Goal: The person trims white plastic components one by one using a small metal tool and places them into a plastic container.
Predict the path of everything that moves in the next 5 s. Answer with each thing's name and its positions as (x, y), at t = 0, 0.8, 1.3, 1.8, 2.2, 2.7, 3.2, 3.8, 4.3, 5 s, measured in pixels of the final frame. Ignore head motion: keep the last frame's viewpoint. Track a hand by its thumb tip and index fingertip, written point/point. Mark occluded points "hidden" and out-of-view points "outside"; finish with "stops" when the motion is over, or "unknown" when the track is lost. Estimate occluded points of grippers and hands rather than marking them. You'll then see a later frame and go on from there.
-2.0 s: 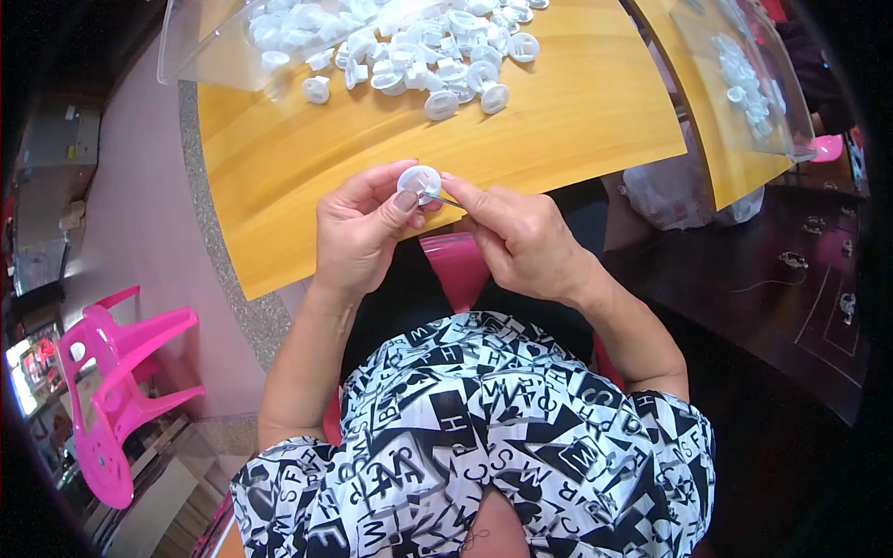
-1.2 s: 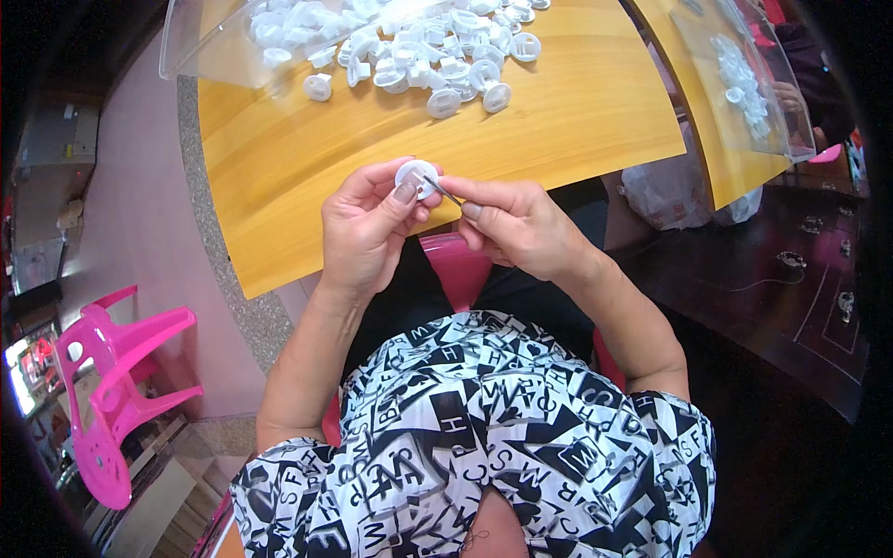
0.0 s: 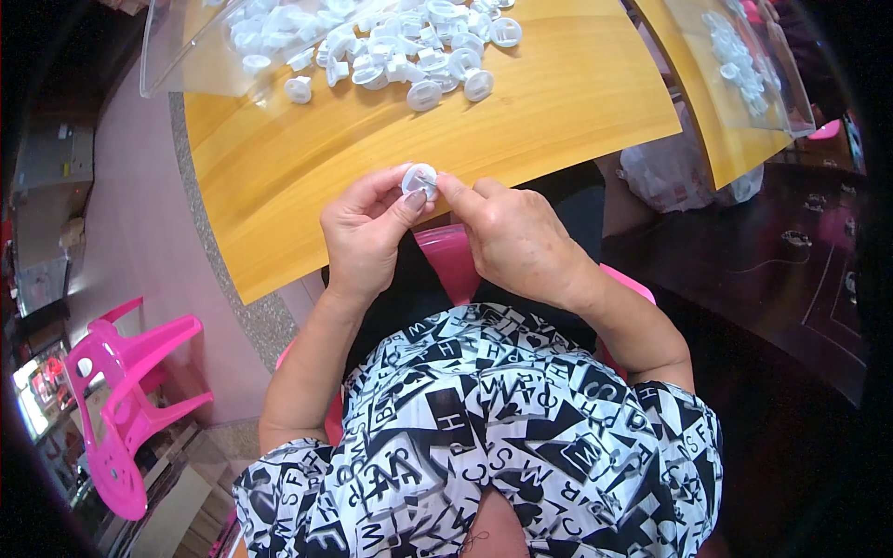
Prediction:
right hand: (471, 225)/(457, 188) (489, 219)/(463, 190) (477, 217)/(456, 209) (458, 212)/(432, 174) (454, 219)/(437, 182) (456, 213)/(432, 171) (459, 226)/(445, 177) (486, 218)/(454, 172) (490, 226)/(460, 179) (483, 225)/(467, 181)

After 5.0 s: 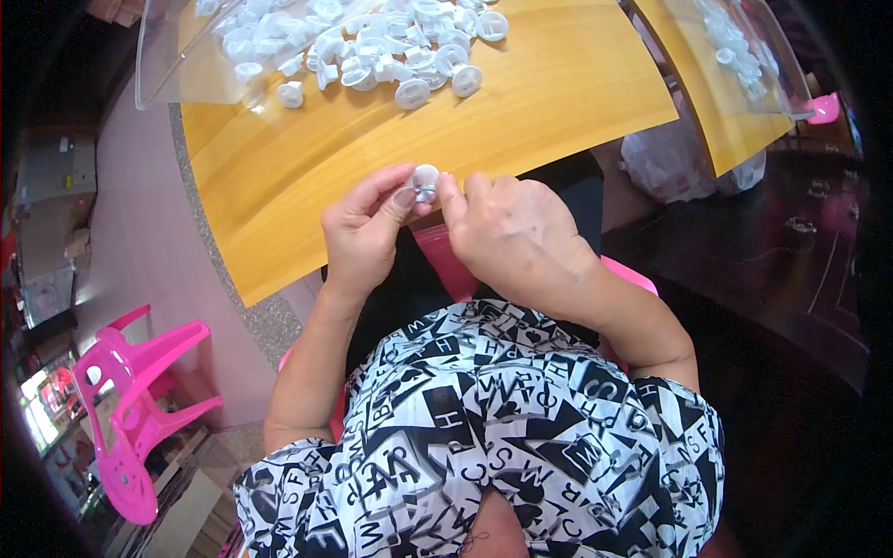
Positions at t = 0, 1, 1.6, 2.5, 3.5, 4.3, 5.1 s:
small metal trimming tool with yellow handle: (431, 193) (435, 197) (467, 159) (457, 154) (458, 150) (439, 171) (419, 181)
round white plastic component: (424, 181) (427, 187) (333, 135) hidden hidden hidden hidden
round white plastic component: (290, 93) (290, 93) (290, 93) (299, 101) (447, 190) (433, 202) (399, 179)
left hand: (407, 195)/(410, 170) (413, 200)/(416, 174) (306, 154)/(298, 123) (319, 111)/(296, 91) (435, 204)/(441, 178) (418, 209)/(425, 179) (393, 196)/(390, 148)
right hand: (475, 221)/(458, 178) (480, 230)/(468, 198) (495, 187)/(483, 166) (484, 176)/(483, 169) (455, 185)/(447, 180) (455, 197)/(446, 187) (471, 209)/(424, 166)

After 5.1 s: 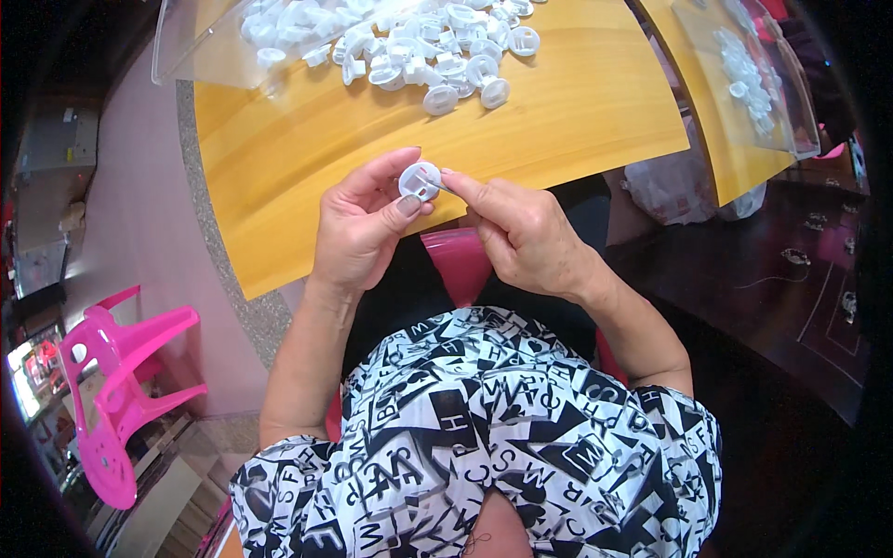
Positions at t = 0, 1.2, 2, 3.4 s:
small metal trimming tool with yellow handle: (441, 187) (446, 184) (455, 200) (456, 196)
round white plastic component: (420, 183) (426, 178) (441, 200) (442, 194)
left hand: (416, 200)/(416, 151) (422, 196)/(425, 154) (439, 220)/(445, 180) (438, 215)/(437, 172)
right hand: (489, 220)/(448, 173) (497, 218)/(460, 175) (501, 226)/(467, 199) (496, 231)/(472, 208)

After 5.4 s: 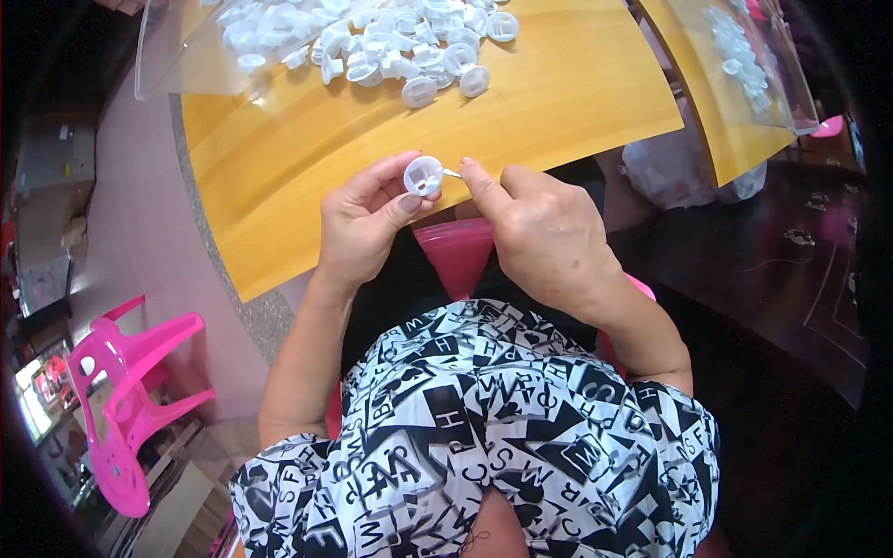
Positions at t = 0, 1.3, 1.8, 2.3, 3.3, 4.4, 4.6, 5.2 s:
small metal trimming tool with yellow handle: (453, 174) (443, 194) (449, 186) (443, 189) (457, 166) (459, 155) (457, 159) (478, 153)
round white plastic component: (331, 68) (331, 68) (331, 68) (331, 68) (331, 68) (331, 68) (331, 71) (453, 190)
left hand: (418, 199)/(420, 160) (426, 203)/(431, 169) (420, 197)/(421, 164) (424, 200)/(427, 165) (414, 191)/(419, 159) (313, 83)/(301, 63) (330, 84)/(322, 74) (424, 200)/(442, 181)
right hand: (505, 216)/(476, 169) (491, 226)/(476, 190) (499, 220)/(477, 181) (486, 220)/(465, 175) (502, 203)/(482, 160) (484, 182)/(493, 175) (485, 182)/(493, 176) (474, 178)/(460, 185)

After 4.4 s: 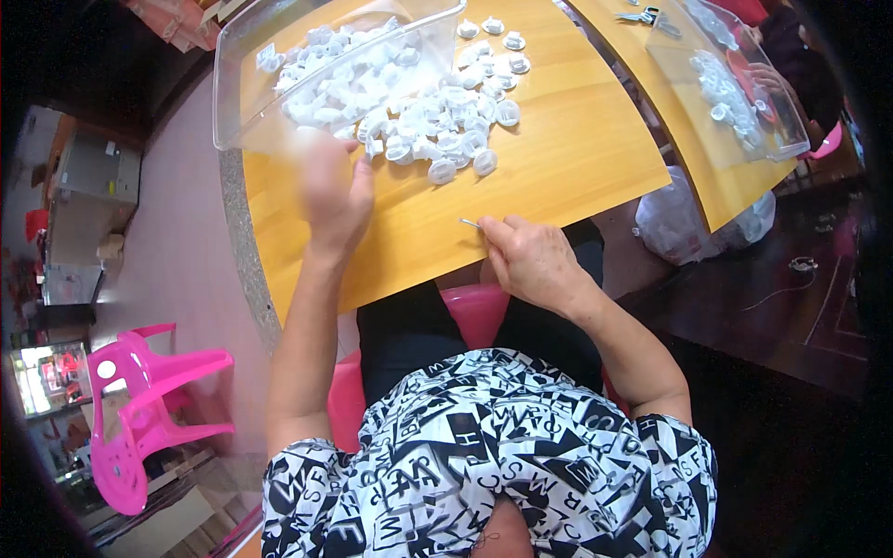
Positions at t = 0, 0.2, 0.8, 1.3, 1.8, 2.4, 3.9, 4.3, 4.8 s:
small metal trimming tool with yellow handle: (473, 225) (472, 228) (483, 223) (468, 217) (453, 242) (459, 247) (461, 248) (455, 242) (454, 242)
round white plastic component: (374, 146) (374, 150) (465, 252) (434, 229) (430, 234) hidden (439, 238) stops
left hand: (361, 162)/(352, 146) (373, 161)/(367, 152) (443, 259)/(456, 244) (430, 241)/(431, 213) (422, 244)/(426, 213) unknown
right hand: (493, 246)/(500, 241) (494, 247)/(501, 242) (480, 242)/(470, 248) (479, 242)/(464, 224) (481, 263)/(449, 228) (486, 264)/(452, 223) (480, 262)/(448, 226) (481, 264)/(456, 241) (492, 268)/(463, 237)

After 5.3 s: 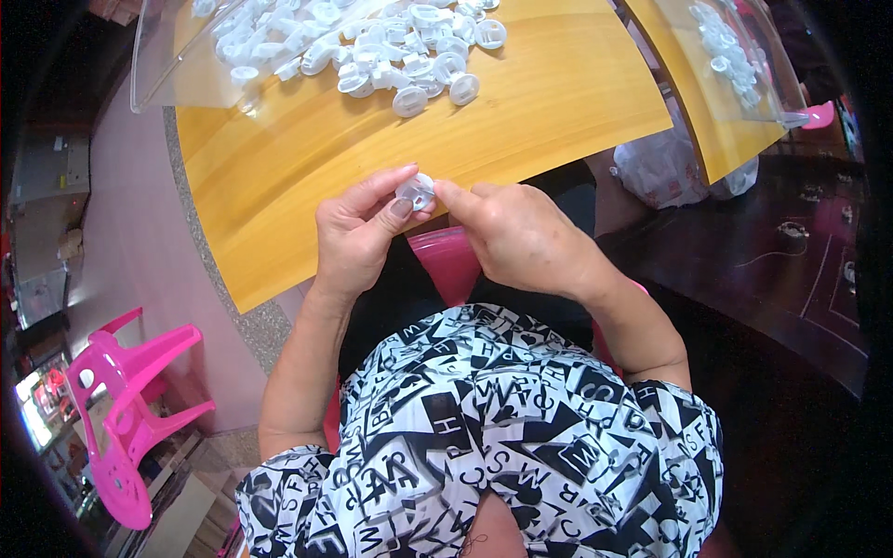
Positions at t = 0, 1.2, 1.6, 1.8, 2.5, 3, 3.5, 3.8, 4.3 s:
round white plastic component: (416, 193) (405, 175) (415, 178) (415, 179) (417, 187) stops
left hand: (407, 203)/(414, 170) (409, 191)/(400, 158) (419, 200)/(412, 163) (418, 199)/(415, 165) (396, 192)/(415, 165) (412, 202)/(423, 173) (391, 195)/(414, 170) (398, 196)/(418, 171) (404, 199)/(420, 173)
right hand: (475, 222)/(451, 190) (450, 224)/(433, 177) (470, 227)/(446, 178) (471, 225)/(449, 178) (487, 219)/(451, 182) (481, 228)/(457, 188) (490, 215)/(459, 180) (481, 225)/(452, 183) (472, 224)/(455, 186)

